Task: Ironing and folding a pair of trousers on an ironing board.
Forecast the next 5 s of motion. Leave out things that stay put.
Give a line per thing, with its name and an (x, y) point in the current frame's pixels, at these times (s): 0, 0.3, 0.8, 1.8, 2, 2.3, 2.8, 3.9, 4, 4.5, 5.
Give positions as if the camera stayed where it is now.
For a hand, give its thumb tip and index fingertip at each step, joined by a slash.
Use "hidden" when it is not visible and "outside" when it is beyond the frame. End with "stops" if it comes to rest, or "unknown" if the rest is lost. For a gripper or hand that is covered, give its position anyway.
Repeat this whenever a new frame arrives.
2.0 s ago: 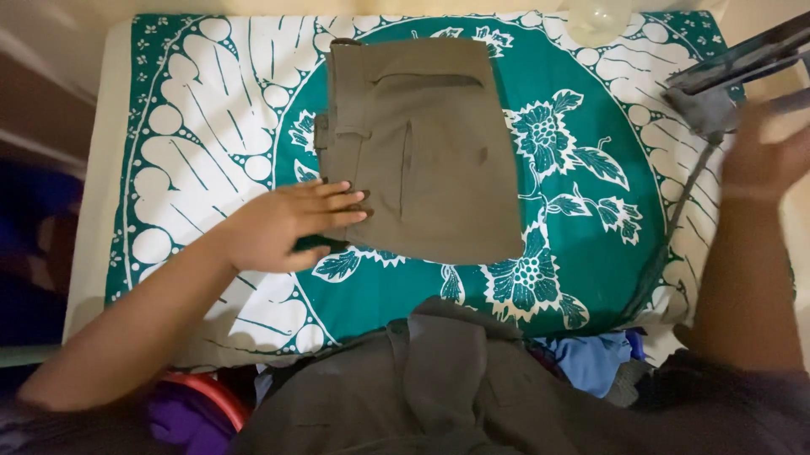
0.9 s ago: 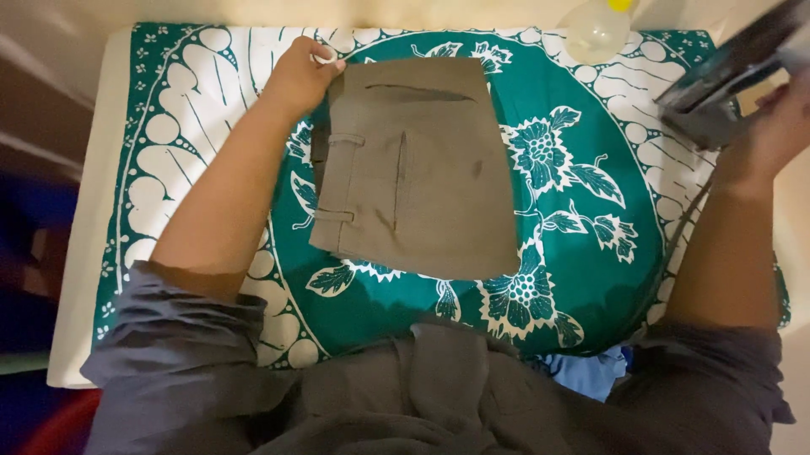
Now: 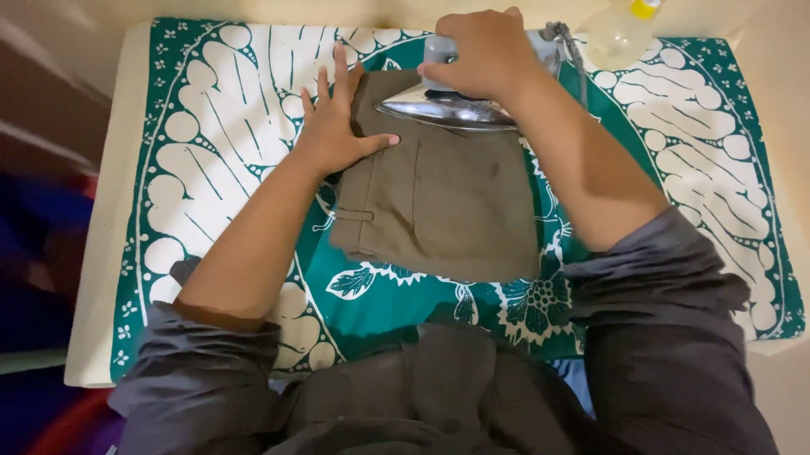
chrome and blue-grey clothes iron: (468, 97) (517, 89) (512, 88) (499, 88) (481, 117) (524, 116) (557, 102) (556, 167) (487, 177) (539, 197) (502, 219)
left hand: (394, 143)/(341, 49) (390, 143)/(366, 68) (394, 143)/(354, 53) (375, 118)/(387, 86) (378, 126)/(390, 88) (374, 125)/(388, 86) (395, 147)/(394, 83) (381, 220)/(398, 112) (377, 227)/(395, 116) (372, 226)/(386, 113) (379, 226)/(397, 114)
right hand: (428, 69)/(444, 44) (490, 61)/(506, 32) unknown

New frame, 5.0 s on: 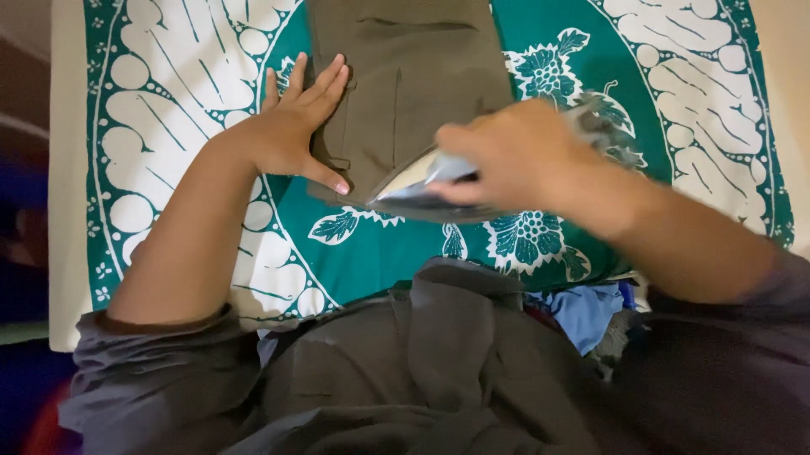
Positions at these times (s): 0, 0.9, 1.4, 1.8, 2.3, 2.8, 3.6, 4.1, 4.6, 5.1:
chrome and blue-grey clothes iron: (471, 182) (560, 135) (528, 100) (571, 81) (410, 39) (492, 34) (478, 70) (581, 84) (473, 131) (553, 145)
left hand: (343, 201)/(349, 73) (387, 191)/(399, 92) (382, 207)/(400, 133) (361, 155)/(354, 74) (360, 173)/(338, 82) (364, 171)/(341, 78) (373, 173)/(354, 71) (371, 166)/(354, 69) (371, 173)/(355, 68) (369, 163)/(348, 60)
right hand: (445, 185)/(469, 155) (543, 132)/(561, 102) (505, 80)/(532, 58) (538, 55)/(565, 29) (369, 3)/outside outside (448, 19)/outside (551, 48)/(593, 21) (443, 118)/(476, 91) (517, 133)/(539, 97)

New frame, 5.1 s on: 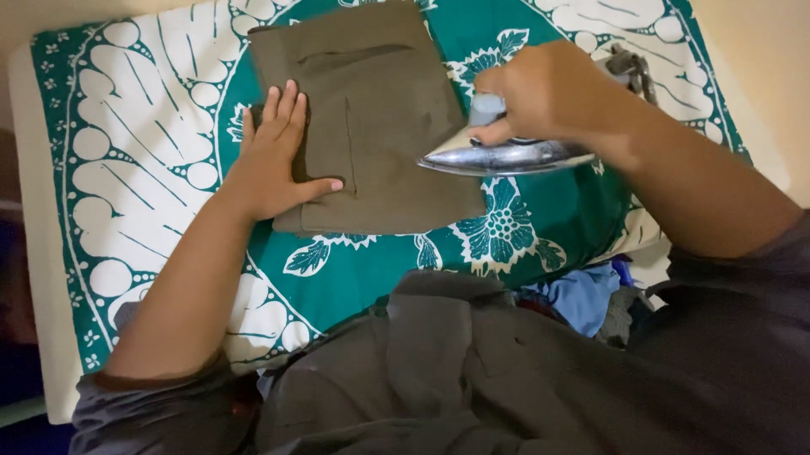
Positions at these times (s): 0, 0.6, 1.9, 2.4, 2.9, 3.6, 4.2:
folded olive-brown trousers: (366, 124) (366, 124) (366, 124) (366, 124) (389, 129) (335, 161) (323, 157)
chrome and blue-grey clothes iron: (513, 140) (459, 199) hidden outside outside outside outside
left hand: (341, 187)/(303, 93) (344, 182)/(310, 88) (322, 184)/(289, 96) (322, 189)/(289, 109) (285, 141)/(264, 141) (276, 162)/(238, 162) (256, 150)/(224, 146)
right hand: (477, 135)/(490, 98) (437, 208)/(453, 178) unknown

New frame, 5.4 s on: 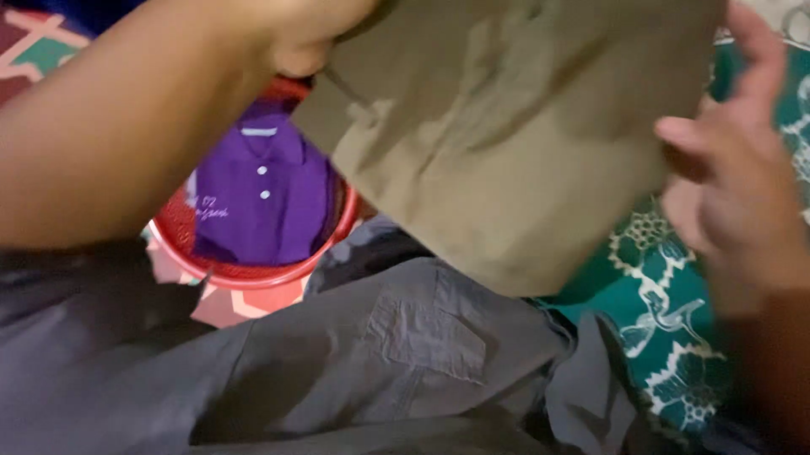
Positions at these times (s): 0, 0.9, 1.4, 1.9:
folded olive-brown trousers: (513, 95) (256, 127) (269, 136) (351, 165)
left hand: outside (190, 104)/(180, 83) (243, 128)/(227, 103) (396, 123)/(419, 93)
right hand: (665, 147)/(731, 4) (313, 166)/(341, 106) (301, 188)/(312, 139) (454, 183)/(454, 134)

